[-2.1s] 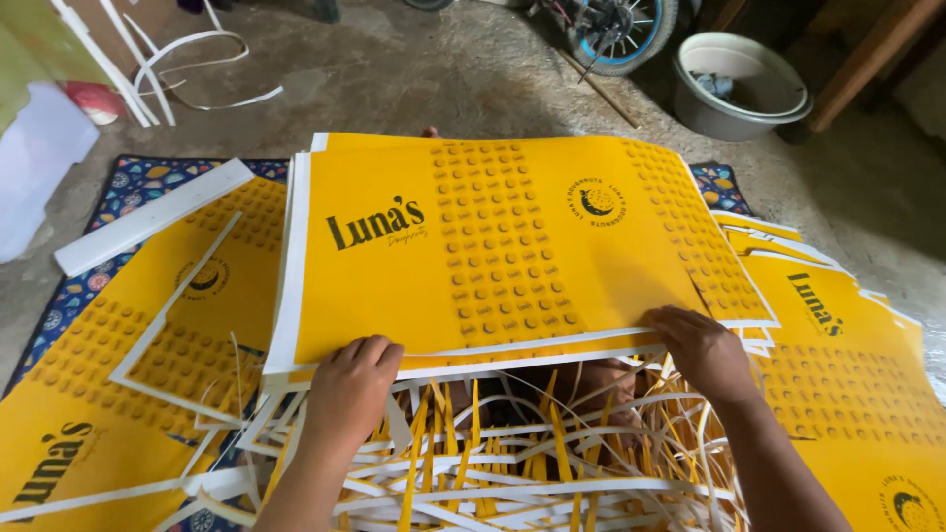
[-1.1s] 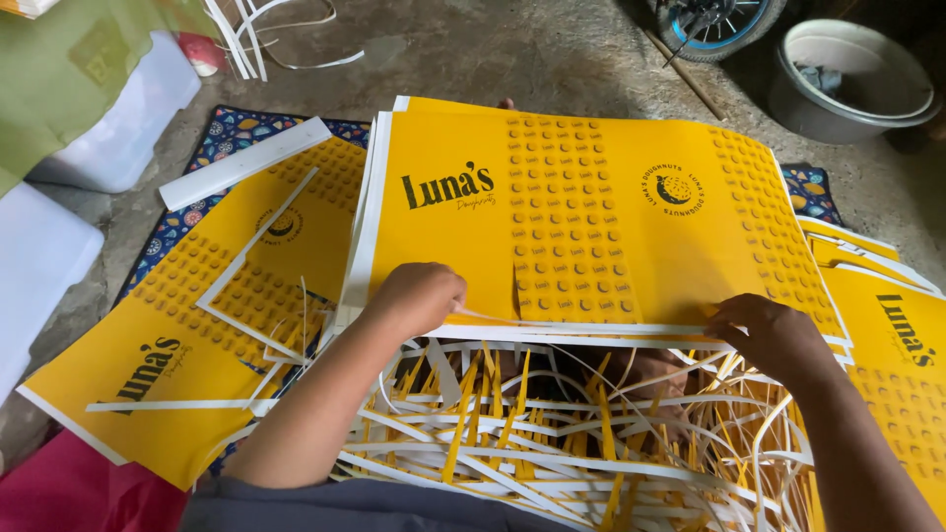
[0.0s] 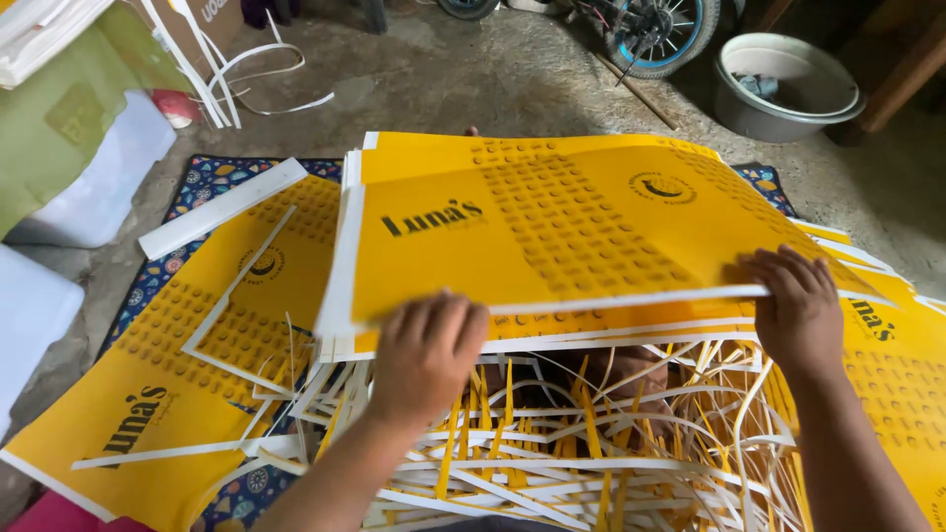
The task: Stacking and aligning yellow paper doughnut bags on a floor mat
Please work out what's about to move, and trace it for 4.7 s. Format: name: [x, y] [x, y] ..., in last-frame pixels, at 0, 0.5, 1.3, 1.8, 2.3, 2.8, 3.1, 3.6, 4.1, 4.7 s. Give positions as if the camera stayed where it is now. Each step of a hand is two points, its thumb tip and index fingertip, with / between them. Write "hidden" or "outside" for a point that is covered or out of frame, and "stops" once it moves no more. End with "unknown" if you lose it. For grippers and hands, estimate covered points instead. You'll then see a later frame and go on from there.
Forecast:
yellow Luna's doughnut paper sheet: [579, 233] [585, 282] [571, 263] [550, 251] [554, 257] [562, 261] [561, 260] [570, 270] [577, 267] [578, 270]
white paper trim strip: hidden hidden hidden hidden hidden [363, 283] [370, 312] [383, 336] [382, 351] [395, 366]
left hand: [470, 303]/[475, 307] [453, 363]/[454, 348] [361, 226]/[350, 200] [350, 229]/[359, 238] [349, 241]/[357, 252] [323, 243]/[331, 240] [323, 254]/[312, 255] [380, 326]/[352, 305] [360, 333]/[347, 327] [387, 369]/[386, 384]
right hand: [769, 292]/[749, 266] [754, 349]/[739, 309] [559, 304]/[544, 263] [514, 283]/[508, 243] [507, 284]/[504, 246] [504, 279]/[507, 241] stops

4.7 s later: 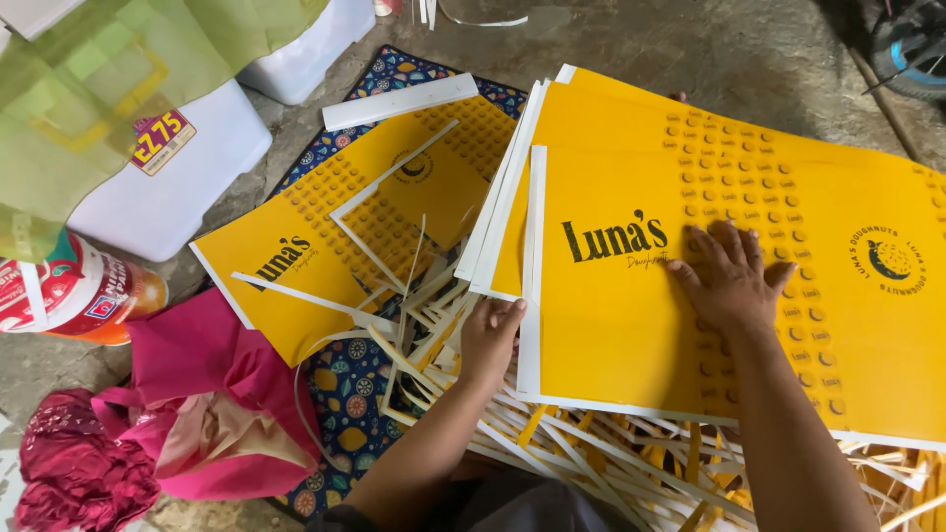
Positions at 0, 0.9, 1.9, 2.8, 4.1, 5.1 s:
yellow Luna's doughnut paper sheet: [761, 284] [767, 289] [776, 288] [801, 310] [735, 348] [723, 340]
white paper trim strip: [528, 303] [518, 311] [516, 392] [695, 419] [672, 504] outside
left hand: [521, 303]/[513, 316] [535, 334]/[511, 314] [532, 401]/[504, 348] [697, 305]/[694, 262] [757, 318]/[747, 264] [782, 336]/[777, 278]
right hand: [672, 262]/[691, 227] [676, 258]/[698, 229] [684, 263]/[705, 232] [716, 430]/[684, 427] [696, 511]/[671, 517] outside

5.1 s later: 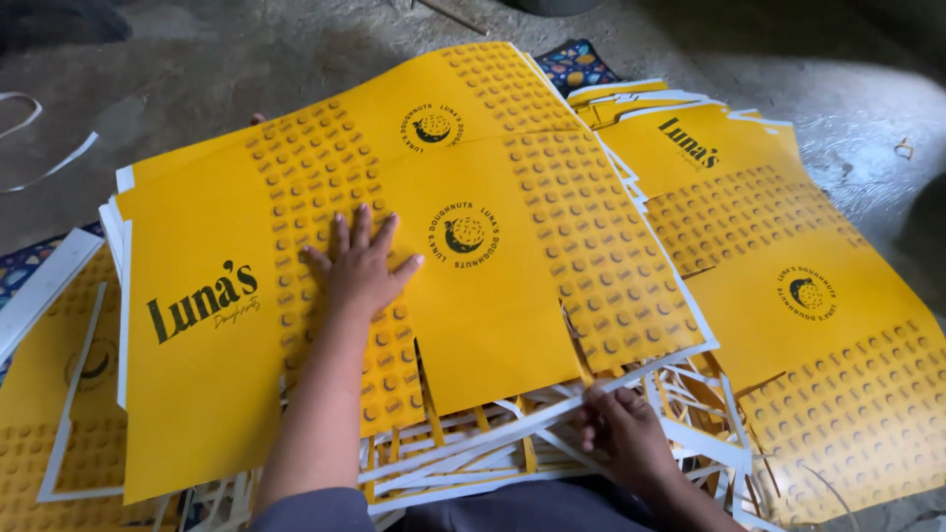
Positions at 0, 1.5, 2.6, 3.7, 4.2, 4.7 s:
yellow Luna's doughnut paper sheet: [399, 288] [372, 280] [359, 279] [354, 278] [361, 271] [363, 264]
white paper trim strip: [576, 399] [662, 410] [633, 409] [621, 313] [622, 293] [621, 268]
left hand: [421, 253]/[392, 213] [496, 240]/[467, 198] [493, 258]/[474, 209] stops
right hand: [594, 390]/[592, 404] [662, 413]/[653, 426] [642, 390]/[635, 404] [608, 294]/[614, 323] [621, 248]/[613, 274] [622, 232]/[623, 254]

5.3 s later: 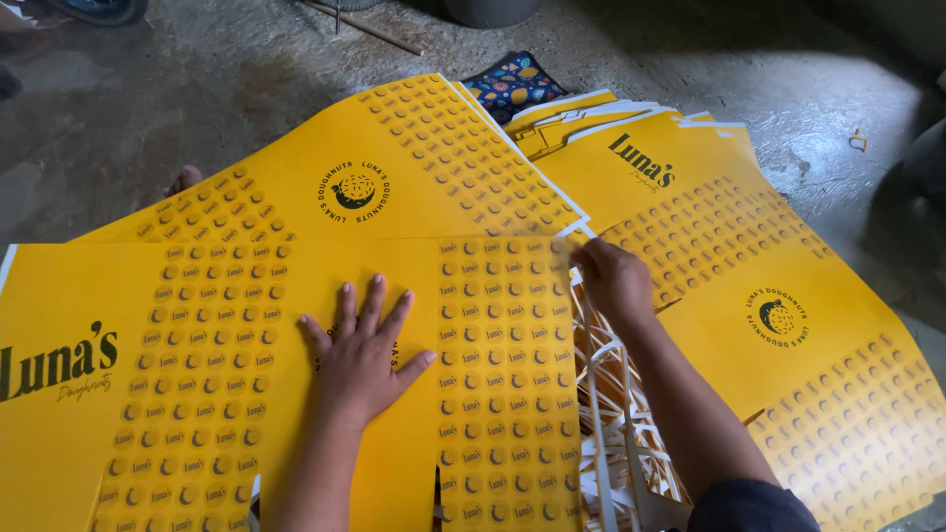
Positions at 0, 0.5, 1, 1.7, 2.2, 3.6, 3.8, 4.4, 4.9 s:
yellow Luna's doughnut paper sheet: [281, 384] [277, 377] [280, 354] [494, 251] [744, 300] [620, 239] stops
yellow Luna's doughnut paper sheet: [303, 195] [303, 195] [303, 195] [303, 195] [303, 195] [303, 195] [303, 195] [291, 292] [274, 291]
white paper trim strip: [579, 303] [612, 447] hidden hidden hidden hidden hidden hidden hidden
left hand: [430, 352]/[408, 294] [432, 338]/[405, 283] [408, 467]/[424, 434] [533, 431]/[559, 386] [676, 429]/[695, 402] [257, 495]/[200, 462] [240, 511]/[183, 477] outside/[167, 516] outside
right hand: [578, 255]/[579, 257] [611, 465]/[602, 491] [583, 435]/[558, 414] [763, 453]/[758, 437] [815, 515]/[814, 514] [687, 343]/[716, 316] [572, 347]/[581, 321] [356, 422]/[310, 400] [347, 381]/[336, 390]

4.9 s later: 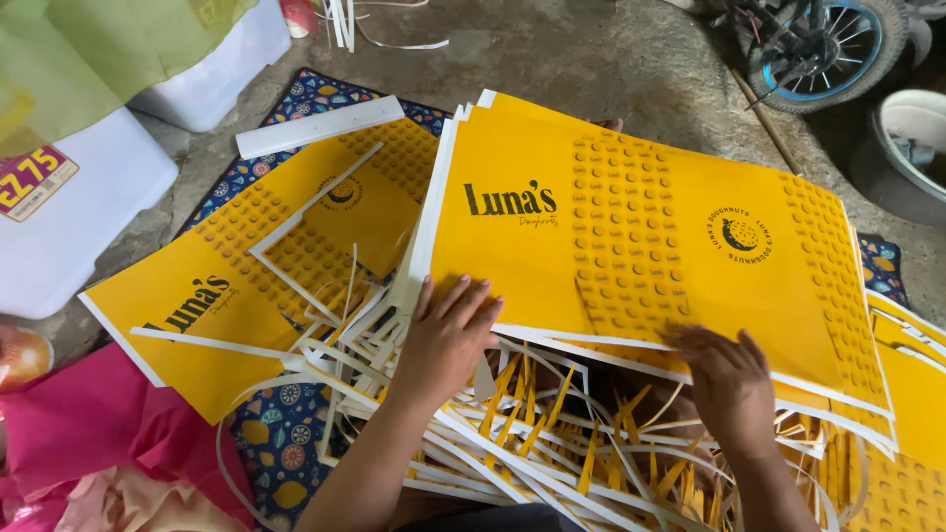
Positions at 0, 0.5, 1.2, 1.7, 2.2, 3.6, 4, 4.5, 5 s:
yellow Luna's doughnut paper sheet: [650, 244] [652, 270] [669, 263] [674, 266] [672, 264] [688, 266] stops
white paper trim strip: hidden hidden hidden hidden hidden hidden [525, 367] [516, 327] [517, 362]
left hand: [495, 341]/[501, 304] [528, 452]/[548, 407] [518, 366]/[517, 326] [449, 286]/[427, 261] [449, 284]/[422, 258] [494, 361]/[481, 341] [514, 362]/[510, 377] [526, 339]/[518, 361] [511, 346]/[508, 362]
right hand: [690, 350]/[674, 347] [746, 373]/[733, 365] [663, 345]/[665, 317] [662, 340]/[670, 301] [661, 339]/[671, 303] [659, 321]/[677, 298] stops

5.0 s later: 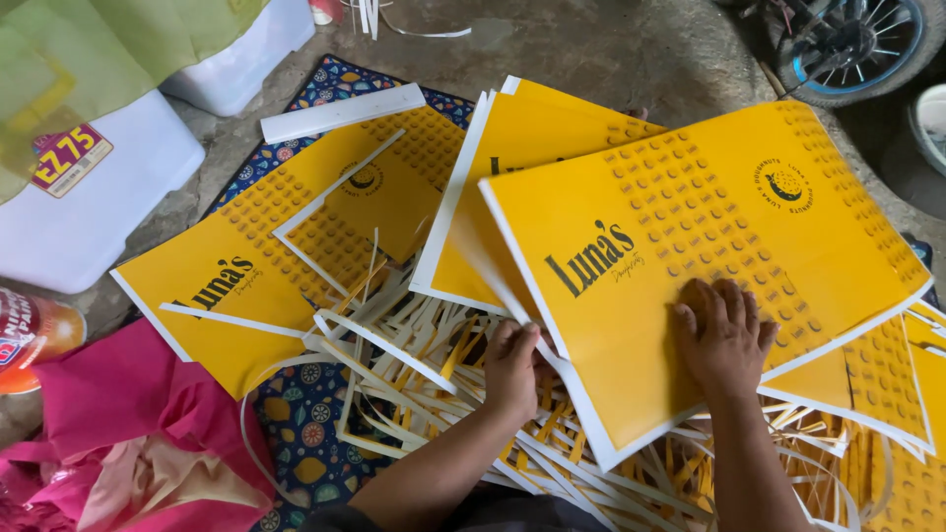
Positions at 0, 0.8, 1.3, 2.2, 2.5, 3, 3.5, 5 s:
yellow Luna's doughnut paper sheet: [717, 259] [735, 255] [733, 273] [734, 292] [737, 290] [733, 319] [733, 323] [729, 364]
white paper trim strip: [540, 343] [568, 398] [555, 392] [568, 441] [588, 439] [644, 440] [653, 450] [681, 499]
left hand: [534, 327]/[530, 343] [588, 408]/[578, 373] [570, 405]/[541, 354] [626, 276]/[610, 229] [630, 280]/[613, 230] [622, 285]/[612, 236] [625, 288]/[615, 239] [740, 332]/[732, 273]
right hand: [682, 310]/[703, 287] [687, 299]/[713, 285] [677, 316]/[700, 288] [583, 431]/[572, 453] [610, 442]/[576, 457] [674, 442]/[657, 445] [674, 476]/[636, 459] [697, 499]/[675, 505]

